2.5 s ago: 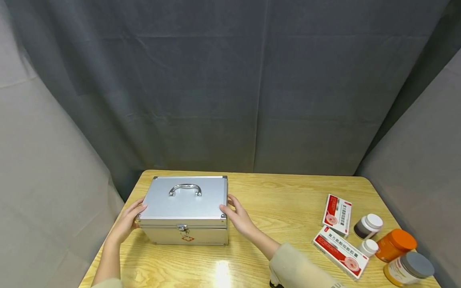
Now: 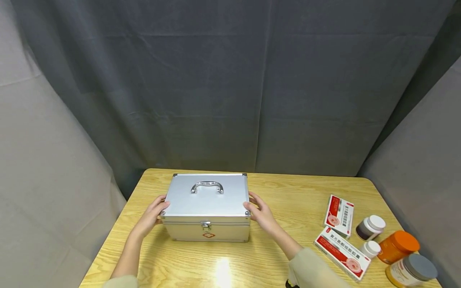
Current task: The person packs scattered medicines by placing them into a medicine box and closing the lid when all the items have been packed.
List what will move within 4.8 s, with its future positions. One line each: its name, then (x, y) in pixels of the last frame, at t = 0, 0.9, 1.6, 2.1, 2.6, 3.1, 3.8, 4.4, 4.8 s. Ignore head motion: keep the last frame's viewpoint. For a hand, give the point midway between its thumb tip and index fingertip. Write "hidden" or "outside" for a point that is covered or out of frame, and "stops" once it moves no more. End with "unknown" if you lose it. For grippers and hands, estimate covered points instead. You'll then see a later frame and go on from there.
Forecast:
silver metal first-aid box with hinged lid: (207, 206) (222, 205) (232, 203) (237, 202) (244, 202) (249, 202) stops
left hand: (178, 198) (193, 195) (203, 193) (208, 191) (213, 190) (218, 189) (221, 191) (220, 190) (219, 195)
right hand: (253, 195) (267, 194) (277, 193) (283, 193) (289, 193) (294, 193) (298, 195) (299, 194) (302, 198)

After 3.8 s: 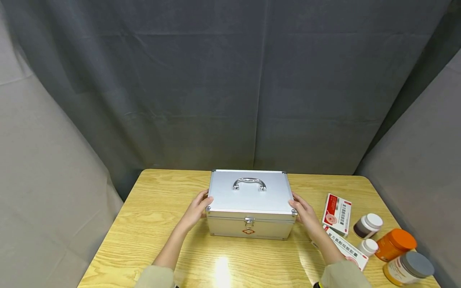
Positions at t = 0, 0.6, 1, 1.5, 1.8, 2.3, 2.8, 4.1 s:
left hand: (218, 192) (217, 190) (216, 195) (218, 201) (219, 201) (219, 201) (220, 200) (220, 186)
right hand: (296, 194) (297, 193) (299, 197) (295, 204) (295, 204) (295, 204) (295, 204) (297, 190)

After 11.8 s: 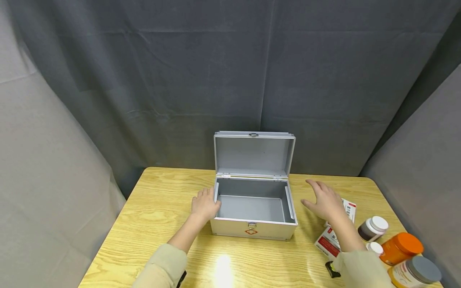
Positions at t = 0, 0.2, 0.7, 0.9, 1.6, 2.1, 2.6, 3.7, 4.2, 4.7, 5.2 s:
long red and white medicine carton: (343, 254) (343, 254) (343, 254) (343, 254) (343, 254) (343, 254) (344, 254) (342, 252) (342, 243) (338, 233) (332, 218)

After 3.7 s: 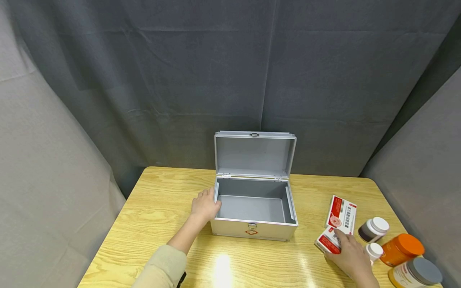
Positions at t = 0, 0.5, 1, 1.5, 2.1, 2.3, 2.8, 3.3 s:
long red and white medicine carton: (343, 253) (342, 244) (339, 234) (333, 219) (325, 203) (321, 197) (302, 186) (287, 183)
right hand: (334, 239) (332, 231) (329, 222) (324, 211) (318, 195) (315, 190) (298, 182) (282, 179)

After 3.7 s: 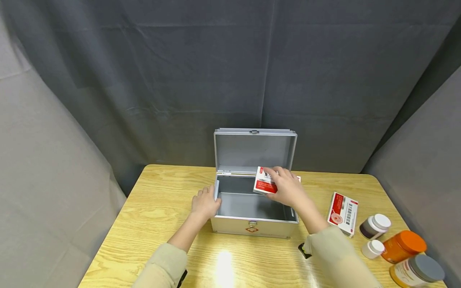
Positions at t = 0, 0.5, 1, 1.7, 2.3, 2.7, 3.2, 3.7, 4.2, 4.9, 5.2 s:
long red and white medicine carton: hidden hidden (267, 192) (265, 196) (265, 201) stops

